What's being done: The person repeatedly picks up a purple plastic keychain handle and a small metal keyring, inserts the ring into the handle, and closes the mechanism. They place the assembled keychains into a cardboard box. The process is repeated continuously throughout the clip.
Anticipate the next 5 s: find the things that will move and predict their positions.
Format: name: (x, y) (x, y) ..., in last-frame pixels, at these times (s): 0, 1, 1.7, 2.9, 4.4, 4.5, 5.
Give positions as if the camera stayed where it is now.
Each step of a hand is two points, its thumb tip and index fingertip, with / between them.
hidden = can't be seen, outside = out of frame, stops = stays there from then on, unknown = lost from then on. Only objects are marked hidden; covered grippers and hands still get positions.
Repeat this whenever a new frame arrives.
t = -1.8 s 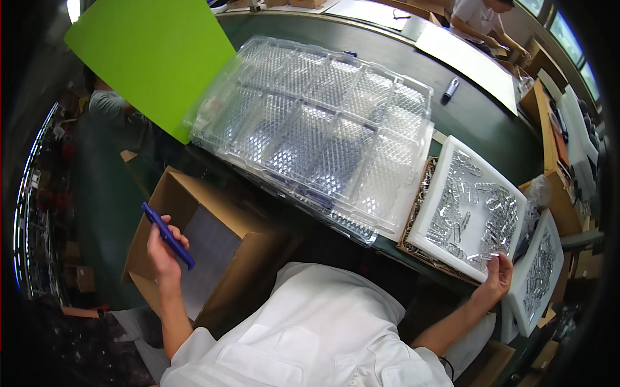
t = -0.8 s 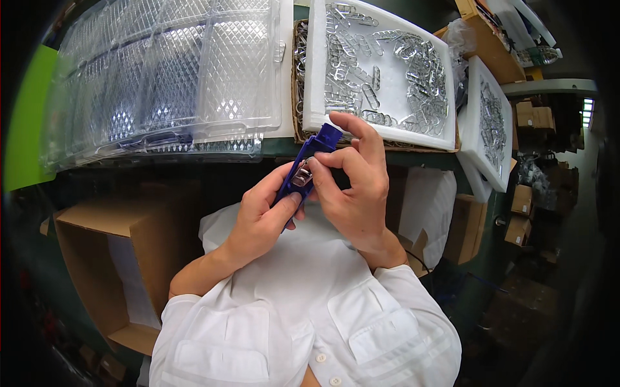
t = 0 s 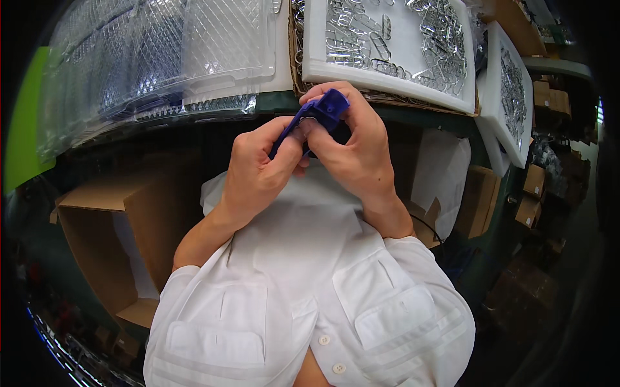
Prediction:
purple plastic handle: (308, 124) (331, 158) (277, 134) (251, 119) (303, 92) (330, 90) (417, 120)
oval metal ring insert: (307, 122) (346, 146) (287, 131) (250, 134) hidden (334, 99) (474, 102)
left hand: (298, 132)/(311, 132) (322, 207)/(301, 154) (278, 196)/(256, 128) (256, 151)/(255, 98) (299, 98)/(295, 83) (323, 100)/(315, 81) (409, 123)/(413, 90)
right hand: (308, 122)/(314, 103) (377, 138)/(343, 67) (310, 102)/(262, 33) (251, 124)/(226, 42) (330, 110)/(329, 57) (355, 109)/(351, 67) (413, 140)/(414, 113)

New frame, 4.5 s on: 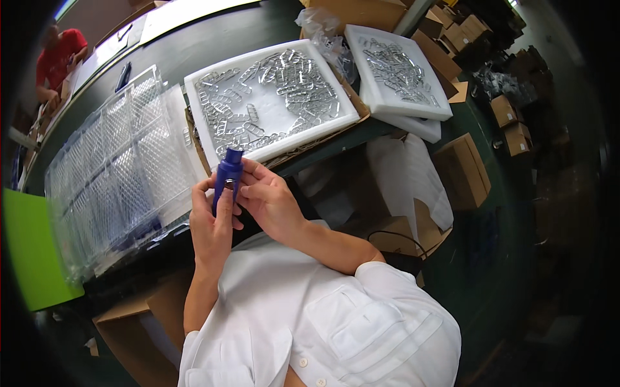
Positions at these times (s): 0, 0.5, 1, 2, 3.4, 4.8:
purple plastic handle: (228, 182) (297, 163) (241, 184) (227, 203) (230, 210) (222, 201)
oval metal ring insert: (231, 186) (328, 118) (401, 76) hidden hidden hidden
oval metal ring insert: hidden hidden hidden (309, 101) (225, 207) (225, 195)
left hand: (226, 189)/(221, 180) (287, 170)/(283, 145) (229, 180)/(256, 166) (205, 204)/(232, 184) (234, 223)/(236, 199) (243, 232)/(203, 198)
right hand: (243, 185)/(232, 161) (305, 177)/(295, 159) (397, 89)/(399, 81) (309, 104)/(302, 93) (234, 192)/(233, 187) (227, 175)/(211, 153)

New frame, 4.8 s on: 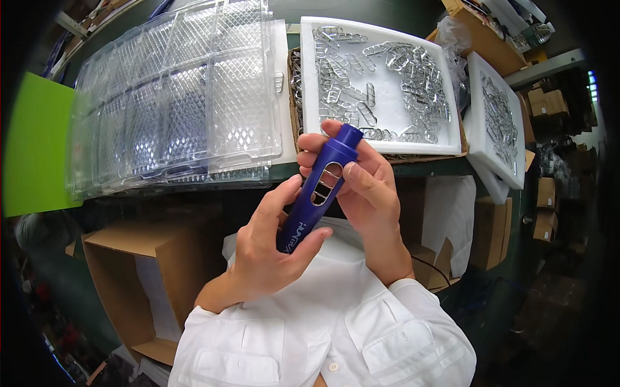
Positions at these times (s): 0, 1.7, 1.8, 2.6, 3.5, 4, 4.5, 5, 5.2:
purple plastic handle: (321, 189) (299, 171) (303, 170) (310, 176) (304, 169) (268, 180) (269, 189) (267, 183) (274, 175)
oval metal ring insert: (326, 184) (303, 175) (307, 174) (316, 179) (325, 175) hidden hidden hidden hidden
left hand: (322, 229)/(297, 176) (303, 188)/(310, 178) (303, 188)/(310, 178) (304, 191)/(311, 184) (292, 181)/(289, 167) (243, 180)/(281, 165) (237, 186)/(277, 170) (246, 187)/(277, 163) (259, 181)/(285, 156)
right hand: (351, 166)/(326, 123) (305, 167)/(297, 120) (301, 172)/(297, 122) (309, 183)/(313, 138) (322, 181)/(315, 160) (499, 116)/(504, 106) (405, 79)/(410, 75) (415, 73)/(415, 75) (415, 84)/(411, 78)

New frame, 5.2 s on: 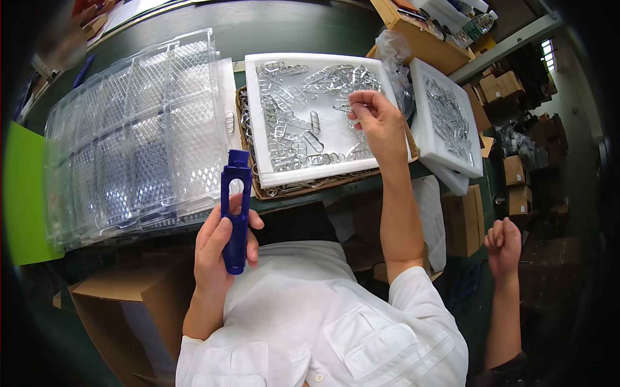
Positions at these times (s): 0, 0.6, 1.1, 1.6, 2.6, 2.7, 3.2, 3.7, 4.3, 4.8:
purple plastic handle: (235, 212) (265, 219) (261, 224) (263, 217) (304, 228) (297, 227) (299, 228) hidden hidden hidden
oval metal ring insert: (344, 105) (276, 209) (267, 217) (267, 214) (314, 216) (306, 212) (312, 210) hidden hidden hidden
white foam sheet: (145, 334) (145, 334) (145, 334) (145, 334) (145, 334) (145, 334) (145, 334) (145, 334) (167, 324) (112, 334)
left hand: (223, 219)/(243, 193) (255, 229)/(272, 199) (257, 235)/(275, 211) (265, 223)/(274, 219) (289, 259)/(281, 224) (286, 258)/(275, 224) (292, 257)/(281, 225) (157, 384)/(147, 372) (181, 330)/(166, 325) (116, 385)/(103, 383)
right hand: (355, 104)/(351, 100) (290, 210)/(284, 199) (277, 205)/(275, 200) (269, 209)/(274, 183) (377, 221)/(375, 205) (356, 228)/(358, 218) (306, 217)/(297, 201) (517, 172)/(481, 136) (279, 205)/(270, 202) (252, 250)/(236, 243)

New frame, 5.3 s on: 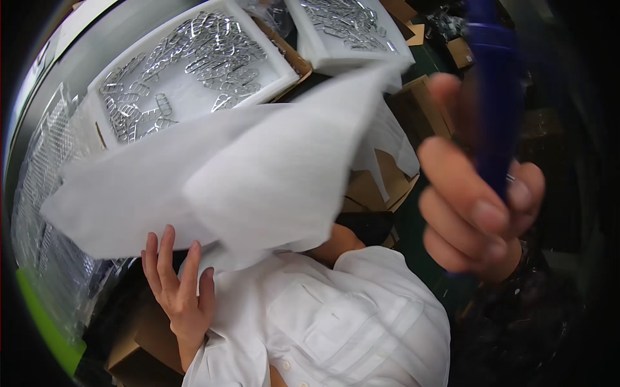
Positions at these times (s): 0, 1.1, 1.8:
white foam sheet: (237, 179) (411, 89) (326, 110)
left hand: (198, 272)/(193, 245) (185, 267)/(179, 251) (184, 341)/(172, 333)
right hand: (537, 188)/(433, 95) (425, 141)/(361, 106) (437, 91)/(395, 84)

